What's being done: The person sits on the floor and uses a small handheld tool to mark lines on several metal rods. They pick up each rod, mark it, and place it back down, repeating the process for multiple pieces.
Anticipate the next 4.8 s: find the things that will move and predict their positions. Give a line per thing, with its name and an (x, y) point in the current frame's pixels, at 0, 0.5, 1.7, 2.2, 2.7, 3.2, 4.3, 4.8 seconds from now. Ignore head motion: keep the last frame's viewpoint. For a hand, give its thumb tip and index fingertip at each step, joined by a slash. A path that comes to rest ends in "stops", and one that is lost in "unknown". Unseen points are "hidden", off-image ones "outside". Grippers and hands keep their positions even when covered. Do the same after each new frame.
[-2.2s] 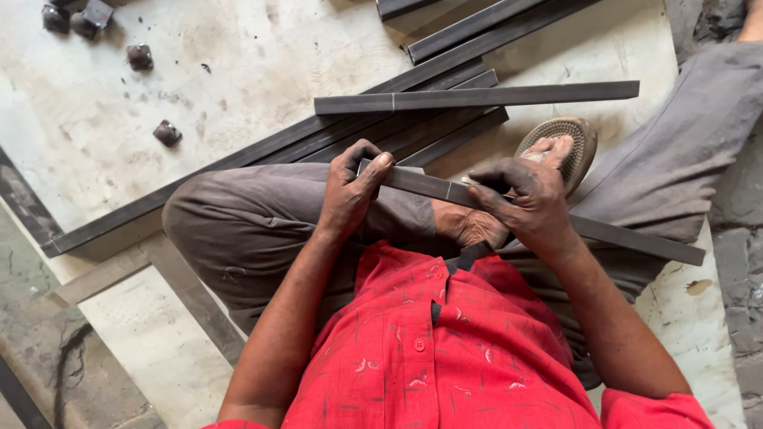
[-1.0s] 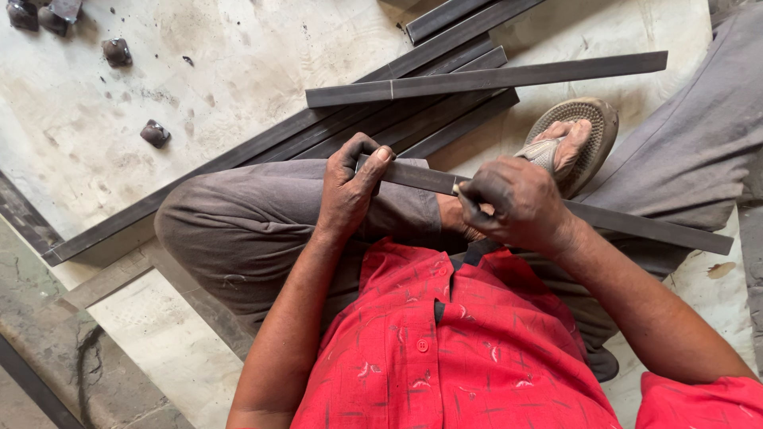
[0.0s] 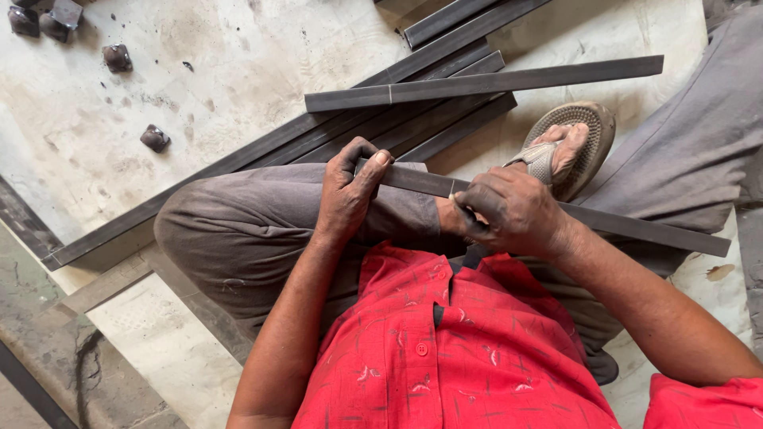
small white chalk piece: (453, 197) (455, 193) (459, 179) (460, 173) (463, 186) (457, 183) (482, 172) (461, 178)
left hand: (384, 155)/(385, 167) (383, 156)/(385, 168) (385, 157)/(385, 167) (392, 161)/(385, 163) (395, 166)/(386, 157) stops
right hand: (463, 216)/(467, 199) (463, 202)/(470, 192) (464, 184)/(478, 175) (463, 177)/(482, 170) (470, 199)/(480, 187) (464, 194)/(469, 180) (487, 177)/(492, 168) (470, 185)/(475, 173)

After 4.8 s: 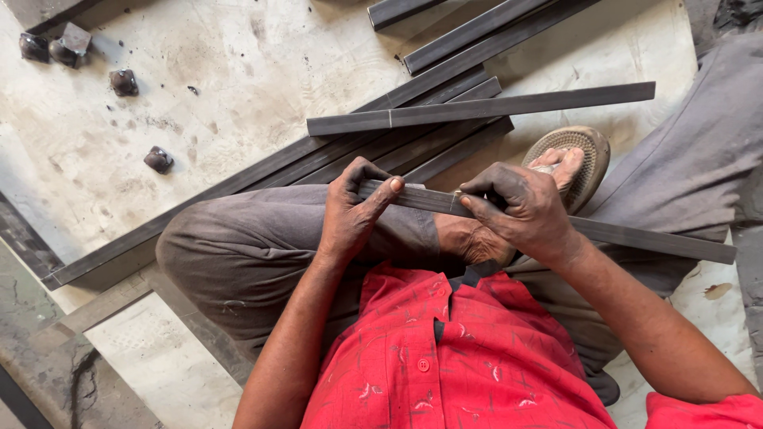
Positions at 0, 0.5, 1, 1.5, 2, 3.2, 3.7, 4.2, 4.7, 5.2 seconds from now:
small white chalk piece: (458, 193) (473, 182) (460, 196) (456, 200) (456, 205) (459, 200) (458, 202) (465, 203) (516, 173) (503, 189)
left hand: (399, 181)/(388, 187) (395, 183)/(385, 186) (396, 184)/(387, 187) (395, 187)/(388, 186) (397, 186)/(389, 188) (396, 186)/(389, 188) (398, 187)/(389, 190) (398, 187)/(388, 190) (400, 184)/(384, 172) (397, 177)/(390, 185)
right hand: (466, 201)/(471, 189) (483, 190)/(488, 181) (467, 204)/(471, 193) (461, 210)/(465, 199) (460, 215)/(469, 207) (463, 211)/(468, 200) (465, 218)/(468, 204) (469, 222)/(476, 210) (522, 177)/(539, 167) (506, 192)/(518, 186)

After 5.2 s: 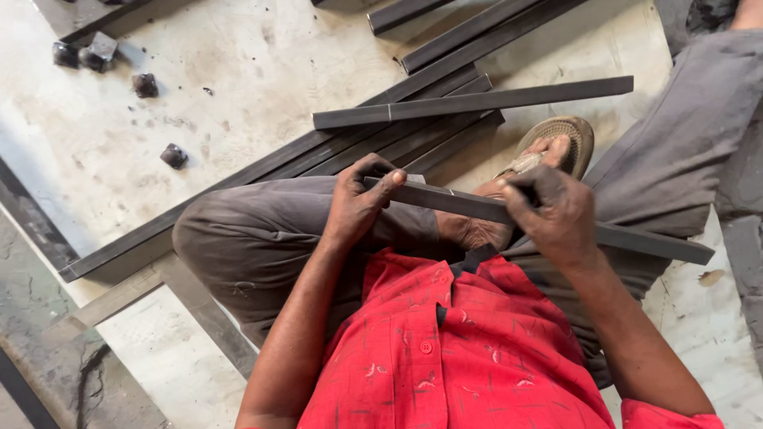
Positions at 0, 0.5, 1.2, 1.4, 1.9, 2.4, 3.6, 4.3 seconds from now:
small white chalk piece: (502, 182) (457, 196) (456, 195) (453, 207) (453, 201) (475, 162) hidden (455, 186)
right hand: (504, 185)/(515, 180) (460, 205)/(473, 199) (459, 206)/(467, 197) (458, 225)/(462, 210) (457, 212)/(463, 203) (478, 166)/(490, 162) (460, 214)/(463, 207) (463, 197)/(465, 186)

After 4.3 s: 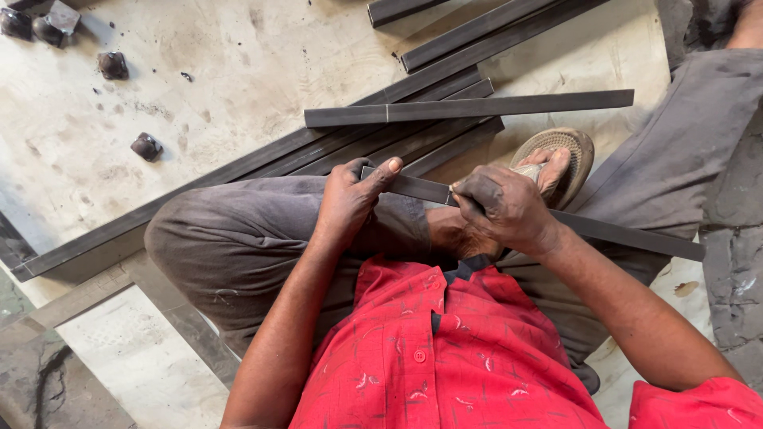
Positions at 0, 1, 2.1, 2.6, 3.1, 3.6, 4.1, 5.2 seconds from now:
dark square metal tube: (533, 214) (544, 206) (563, 213) (573, 237) (571, 243) (564, 245) (562, 246) (553, 242)
small white chalk piece: (452, 188) (469, 168) hidden hidden hidden hidden hidden (473, 213)
left hand: (394, 161)/(381, 186) (400, 166)/(382, 182) (416, 175)/(394, 170) (408, 206)/(418, 172) (418, 193)/(423, 182) (407, 218)/(423, 193) (409, 218)/(419, 197) (413, 221)/(416, 194)
right hand: (459, 201)/(463, 189) (475, 174)/(481, 168) (526, 191)/(529, 174) (547, 210)/(552, 194) (551, 219)/(557, 201) (486, 258)/(482, 248) (486, 246)/(477, 238) (476, 220)/(486, 209)

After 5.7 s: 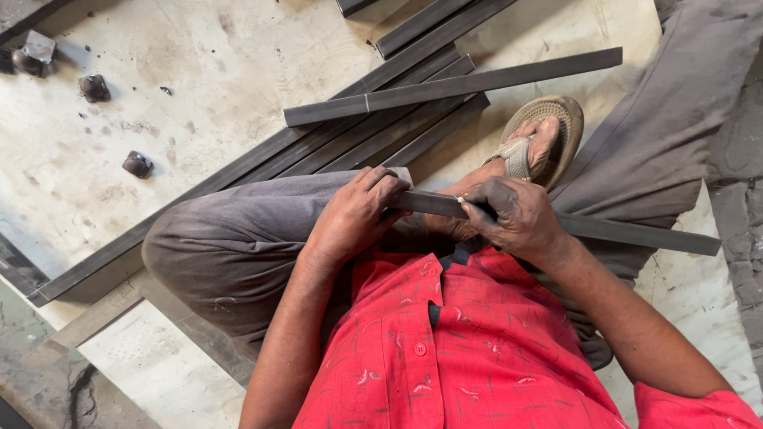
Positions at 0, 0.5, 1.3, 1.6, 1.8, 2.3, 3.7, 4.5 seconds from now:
small white chalk piece: (460, 200) (457, 215) (460, 203) (460, 209) (472, 188) (467, 178) hidden hidden
left hand: (402, 214)/(404, 188) (402, 216)/(404, 192) (403, 216)/(406, 190) (408, 216)/(403, 188) (412, 211)/(404, 187) (409, 188)/(401, 191) (414, 191)/(402, 198) (410, 183)/(384, 196)
right hand: (464, 207)/(478, 200) (464, 226)/(467, 215) (467, 214)/(471, 204) (466, 219)/(471, 214) (476, 194)/(488, 189) (474, 180)/(483, 176) (472, 228)/(462, 207) (485, 208)/(482, 194)

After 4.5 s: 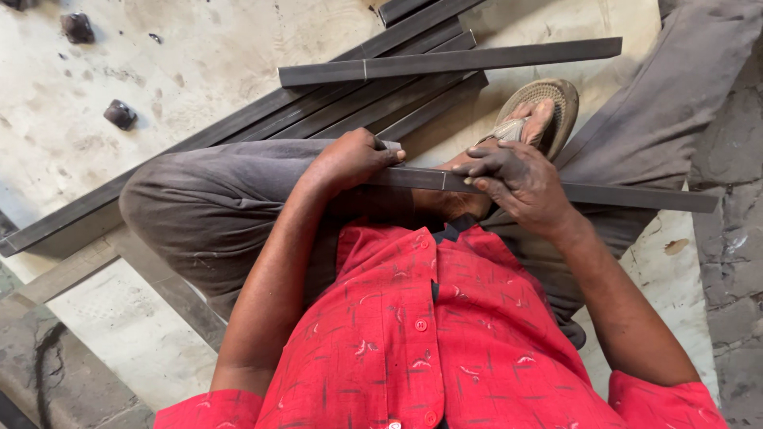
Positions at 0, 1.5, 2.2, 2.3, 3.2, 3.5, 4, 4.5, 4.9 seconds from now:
dark square metal tube: (534, 189) (534, 188) (529, 188) (529, 189) (528, 190) (533, 188) (545, 193) (554, 195) (553, 150)
small white chalk piece: hidden (446, 176) (447, 173) (445, 180) (444, 183) (451, 161) (512, 144) hidden hidden
left hand: (401, 156)/(373, 168) (405, 138)/(382, 142) (403, 142)/(382, 146) (402, 143)/(381, 147) (402, 148)/(377, 150) (403, 147)/(380, 148) (376, 108)/(399, 135) (342, 94)/(387, 128) (304, 101)/(342, 105)
right hand: (476, 182)/(474, 168) (452, 184)/(458, 170) (452, 182)/(463, 172) (451, 193)/(455, 180) (453, 195)/(455, 181) (457, 170)/(469, 161) (522, 150)/(528, 146) (560, 209)/(578, 178) (553, 160)/(565, 126)

